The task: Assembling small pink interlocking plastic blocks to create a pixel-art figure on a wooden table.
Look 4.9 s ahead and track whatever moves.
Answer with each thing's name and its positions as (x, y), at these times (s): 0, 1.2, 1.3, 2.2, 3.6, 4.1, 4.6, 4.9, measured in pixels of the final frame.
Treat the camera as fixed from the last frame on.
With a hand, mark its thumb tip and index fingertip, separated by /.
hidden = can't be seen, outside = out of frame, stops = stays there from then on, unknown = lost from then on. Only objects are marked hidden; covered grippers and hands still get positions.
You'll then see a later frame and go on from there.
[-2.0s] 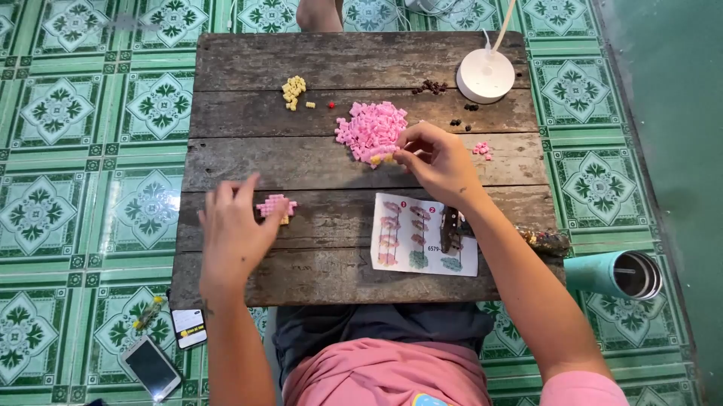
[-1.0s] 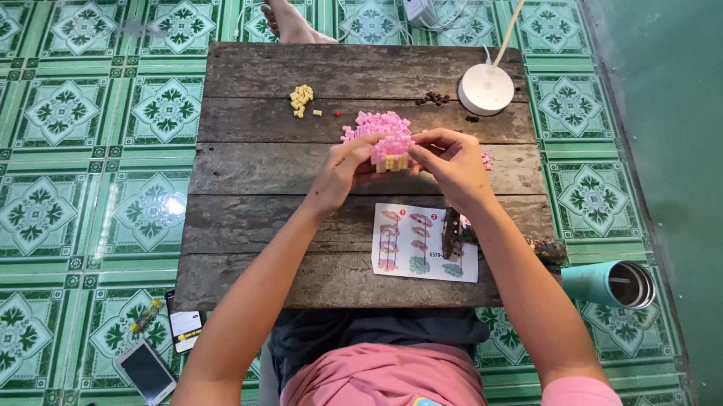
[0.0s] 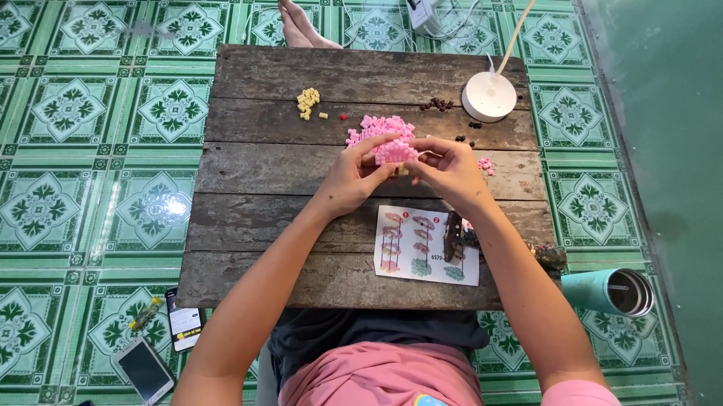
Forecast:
left hand: (396, 167)/(399, 131) (396, 162)/(391, 141) (397, 163)/(394, 143) (405, 169)/(401, 156) (399, 157)/(410, 144) (393, 158)/(401, 144) (379, 142)/(379, 168) (375, 153)/(383, 141)

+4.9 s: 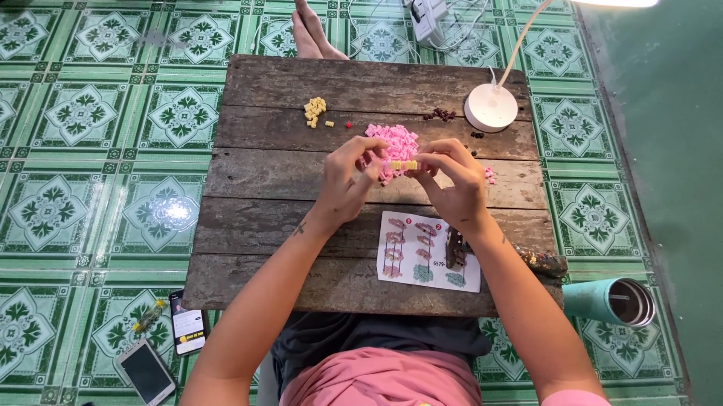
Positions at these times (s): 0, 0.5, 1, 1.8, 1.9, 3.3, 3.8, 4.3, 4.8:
pink and yellow block figure section: (401, 166) (401, 168) (402, 167) (404, 168) (404, 168) (407, 158) (403, 161) (318, 196) (303, 191)
pink and yellow block figure layer: (403, 166) (402, 169) (403, 168) (405, 169) (405, 169) (407, 158) (403, 161) (318, 196) (303, 191)
left hand: (380, 160)/(388, 150) (403, 172)/(407, 163) (402, 171)/(407, 163) (399, 171)/(406, 166) (400, 171)/(407, 167) (397, 167)/(392, 136) (395, 165)/(394, 143) (303, 208)/(314, 199) (391, 274)/(399, 259)
right hand: (410, 165)/(413, 159) (415, 164)/(414, 161) (409, 166)/(416, 157) (416, 164)/(420, 153) (416, 162)/(420, 155) (413, 162)/(421, 139) (415, 159)/(416, 142) (421, 219)/(414, 209) (434, 265)/(432, 236)

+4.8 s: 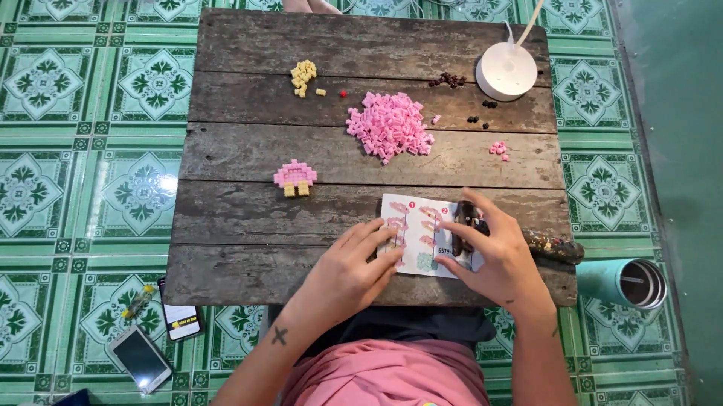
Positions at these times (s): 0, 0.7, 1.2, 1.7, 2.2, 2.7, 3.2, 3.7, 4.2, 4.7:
left hand: (395, 266)/(404, 249) (395, 268)/(401, 254) (372, 186)/(374, 183) (370, 158)/(372, 157) (365, 148)/(372, 149) (374, 235)/(381, 226) (388, 249)/(389, 248) (381, 258)/(389, 247) stops
right hand: (442, 253)/(441, 222) (451, 260)/(448, 230) (407, 173)/(403, 164) (406, 161)/(401, 154) (398, 167)/(397, 157) (436, 227)/(425, 220) (410, 254)/(408, 254) (400, 253)/(401, 255) stops

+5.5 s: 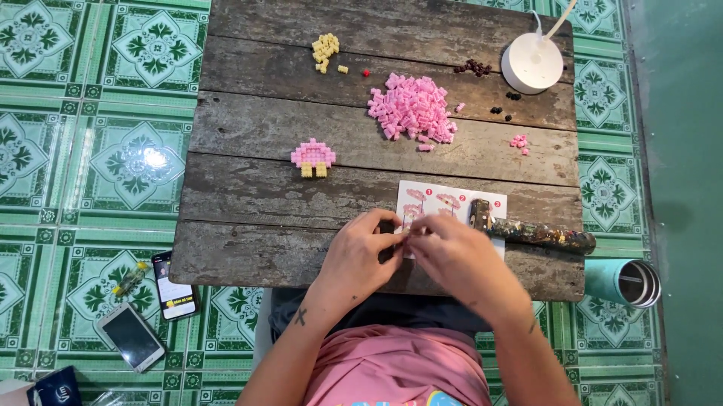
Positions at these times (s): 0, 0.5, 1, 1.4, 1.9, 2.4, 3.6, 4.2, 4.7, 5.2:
tiny pink block: (425, 148) (425, 142) (437, 232) (417, 240) hidden hidden hidden hidden hidden hidden
right hand: (413, 248)/(412, 246) (430, 151)/(430, 142) (443, 235)/(437, 228) (423, 243)/(420, 243) (421, 243)/(417, 244) (420, 244)/(417, 244) (431, 149)/(438, 139) (413, 158)/(417, 144) (419, 185)/(422, 177) (436, 251)/(428, 246)

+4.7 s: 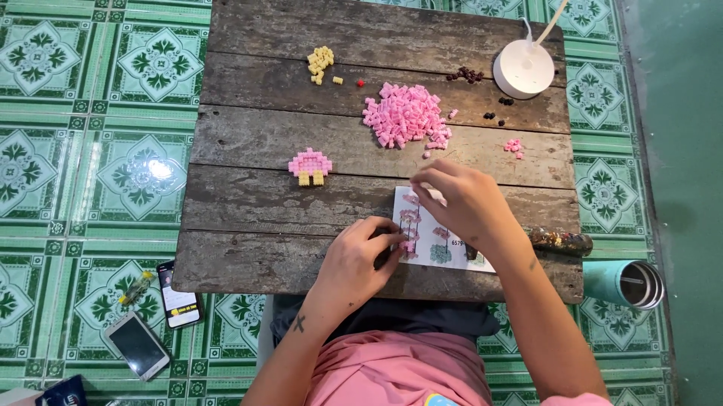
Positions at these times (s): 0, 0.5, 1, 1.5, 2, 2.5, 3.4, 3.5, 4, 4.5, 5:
small pink block assembly: (408, 246) (410, 246) (409, 245) (413, 245) (410, 246) (393, 236) (396, 245) (400, 246) (401, 247) (401, 246) (407, 252)
tiny pink block: (413, 186) (414, 185) (414, 185) (414, 185) (414, 185) (410, 182) (416, 244) (412, 246) hidden hidden hidden
left hand: (399, 245)/(402, 240) (398, 247)/(403, 240) (398, 247)/(404, 239) (398, 247)/(404, 239) (400, 251)/(404, 239) (390, 241)/(403, 234) (402, 249)/(409, 240) (403, 249)/(408, 241) (404, 251)/(409, 241) (402, 251)/(407, 241) (411, 258)/(414, 242)
right hand: (414, 190)/(416, 183) (432, 255)/(424, 251) (431, 251)/(426, 247) (423, 252)/(418, 251) (422, 252)/(422, 255) (416, 189)/(414, 187) (416, 250)/(417, 254) (412, 249)/(413, 255) (414, 249)/(412, 253) (413, 248)/(410, 250) (424, 242)/(418, 245)

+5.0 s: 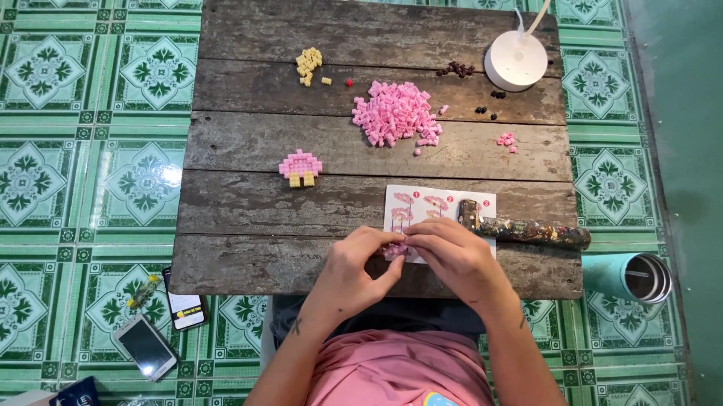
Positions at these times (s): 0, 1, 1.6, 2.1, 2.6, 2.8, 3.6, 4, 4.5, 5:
small pink block assembly: (394, 250) (415, 242) (415, 248) stops
tiny pink block: hidden hidden (408, 123) (395, 131) stops
left hand: (401, 256)/(404, 239) (414, 248)/(405, 239) (376, 144)/(376, 136) (388, 137)/(389, 122) stops
right hand: (414, 239)/(408, 242) (397, 142)/(399, 139) (412, 127)/(406, 116) (398, 135)/(391, 121) stops

